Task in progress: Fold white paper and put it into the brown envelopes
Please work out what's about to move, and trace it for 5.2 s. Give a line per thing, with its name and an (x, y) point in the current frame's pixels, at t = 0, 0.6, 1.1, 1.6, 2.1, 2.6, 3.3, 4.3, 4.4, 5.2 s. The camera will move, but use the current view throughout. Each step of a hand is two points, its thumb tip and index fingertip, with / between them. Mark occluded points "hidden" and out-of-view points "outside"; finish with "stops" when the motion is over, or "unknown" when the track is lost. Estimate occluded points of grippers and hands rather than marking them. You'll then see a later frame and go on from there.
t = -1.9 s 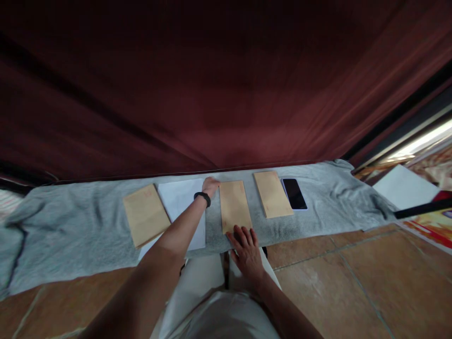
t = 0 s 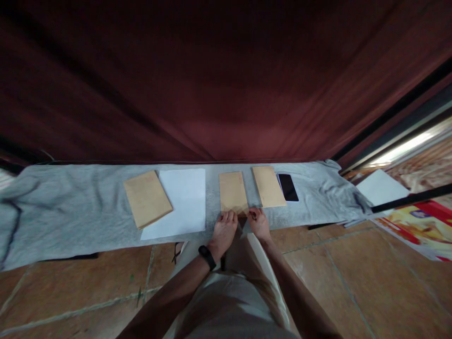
brown envelope: (233, 193) (228, 190) (233, 197) (233, 197) (232, 197) (232, 197) (233, 196) (233, 198) (235, 197) (241, 203)
left hand: (233, 223)/(236, 218) (227, 206)/(225, 208) (237, 226)/(239, 227) (233, 238)/(238, 222) (228, 239)/(231, 221) (225, 238)/(231, 221) (225, 235)/(232, 220) unknown
right hand: (250, 214)/(248, 212) (243, 207)/(239, 208) (245, 215)/(243, 215) (238, 232)/(233, 221) (236, 234)/(234, 221) (234, 235)/(234, 221) (233, 240)/(233, 220) (238, 229)/(238, 218) (241, 223)/(238, 217) (255, 218)/(252, 223)

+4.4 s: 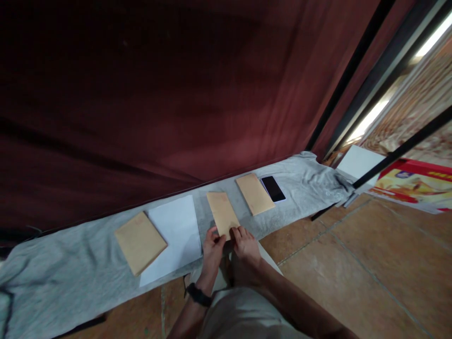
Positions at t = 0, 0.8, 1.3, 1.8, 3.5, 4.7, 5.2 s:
brown envelope: (223, 215) (230, 219) (235, 206) (255, 193) stops
left hand: (224, 233)/(219, 228) (235, 240)/(234, 244) (239, 234)/(238, 234) (261, 212)/(256, 213) (257, 217)/(252, 203) (254, 214)/(253, 206) (249, 226)/(250, 215)
right hand: (235, 239)/(232, 233) (245, 230)/(245, 235) (256, 223)/(255, 229) (274, 203)/(276, 205) (276, 209)/(274, 206) (276, 208)/(273, 204) (276, 216)/(273, 208)

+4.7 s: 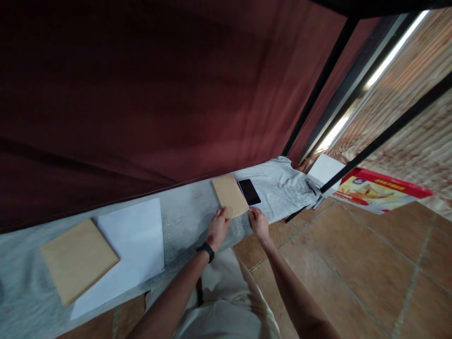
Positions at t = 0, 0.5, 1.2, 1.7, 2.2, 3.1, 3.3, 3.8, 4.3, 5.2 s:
white paper sheet: (125, 252) (125, 252) (125, 252) (125, 248) (122, 252) (190, 230) (191, 224) stops
left hand: (228, 219)/(228, 210) (221, 233)/(223, 220) (161, 276)/(142, 268) (152, 276)/(149, 267) (134, 275)/(141, 273) (169, 262)/(165, 251) (172, 256)/(171, 244) (170, 256)/(176, 239) (171, 256)/(174, 241) (188, 220)/(180, 210)
right hand: (251, 212)/(248, 208) (250, 220)/(248, 212) (211, 244)/(205, 234) (210, 245)/(205, 234) (207, 242)/(202, 234) (212, 229)/(212, 229) (213, 221)/(212, 217) (208, 243)/(203, 232) (203, 236)/(202, 223) (204, 234)/(203, 222)

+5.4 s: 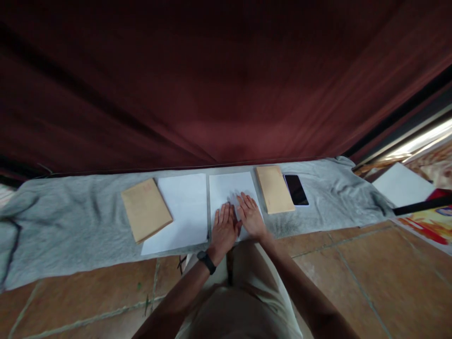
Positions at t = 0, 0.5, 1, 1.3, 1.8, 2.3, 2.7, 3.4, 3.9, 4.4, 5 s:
left hand: (237, 221)/(232, 206) (240, 222)/(233, 207) (237, 221)/(234, 206) (237, 242)/(238, 226) (236, 238)/(238, 224) (237, 235)/(240, 221) (235, 238)/(239, 225) (241, 215)/(240, 201) (233, 207)/(226, 195) (233, 239)/(236, 227) (230, 239)/(238, 227)
right hand: (239, 210)/(237, 199) (237, 186)/(236, 176) (242, 224)/(242, 211) (247, 238)/(245, 222) (247, 235)/(244, 221) (243, 235)/(240, 221) (244, 234)/(239, 221) (242, 232)/(239, 220) (243, 232)/(239, 219) (242, 232)/(239, 219) (245, 238)/(241, 224)

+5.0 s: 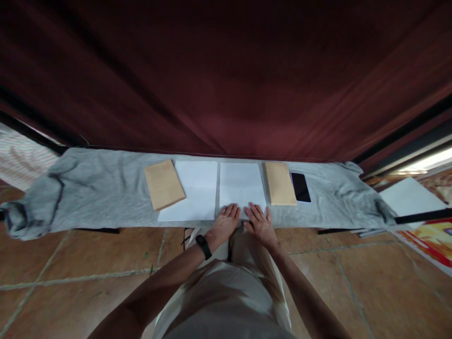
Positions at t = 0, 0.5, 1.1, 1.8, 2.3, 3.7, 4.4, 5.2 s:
white paper sheet: (242, 189) (241, 192) (244, 196) (241, 198) (240, 196) stops
left hand: (234, 219)/(242, 211) (224, 222)/(233, 216) (222, 218)/(226, 215) (219, 205)/(219, 209) (219, 199)/(218, 201) (220, 190)/(218, 191) (220, 190)/(217, 188) (238, 203)/(239, 191)
right hand: (247, 222)/(245, 209) (260, 224)/(251, 219) (266, 221)/(261, 218) (265, 204)/(263, 212) (262, 202)/(260, 210) (257, 192)/(260, 194) (238, 200)/(240, 190) (246, 196)/(248, 188)

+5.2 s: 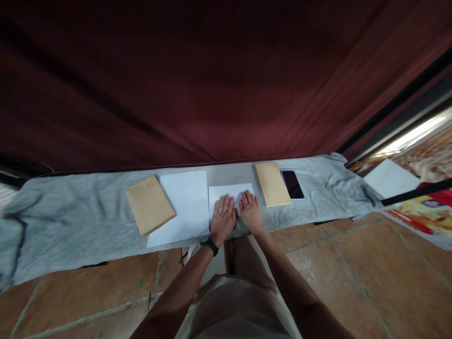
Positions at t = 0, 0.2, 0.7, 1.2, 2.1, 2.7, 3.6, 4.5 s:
left hand: (233, 211)/(233, 199) (233, 213)/(233, 200) (232, 209)/(227, 197) (233, 208)/(228, 197) (233, 209)/(231, 197) (230, 198)/(225, 188) (223, 222)/(231, 211) (226, 222)/(232, 211)
right hand: (240, 203)/(241, 193) (229, 199)/(229, 191) (242, 198)/(245, 188) (254, 200)/(256, 200) (238, 204)/(238, 194) stops

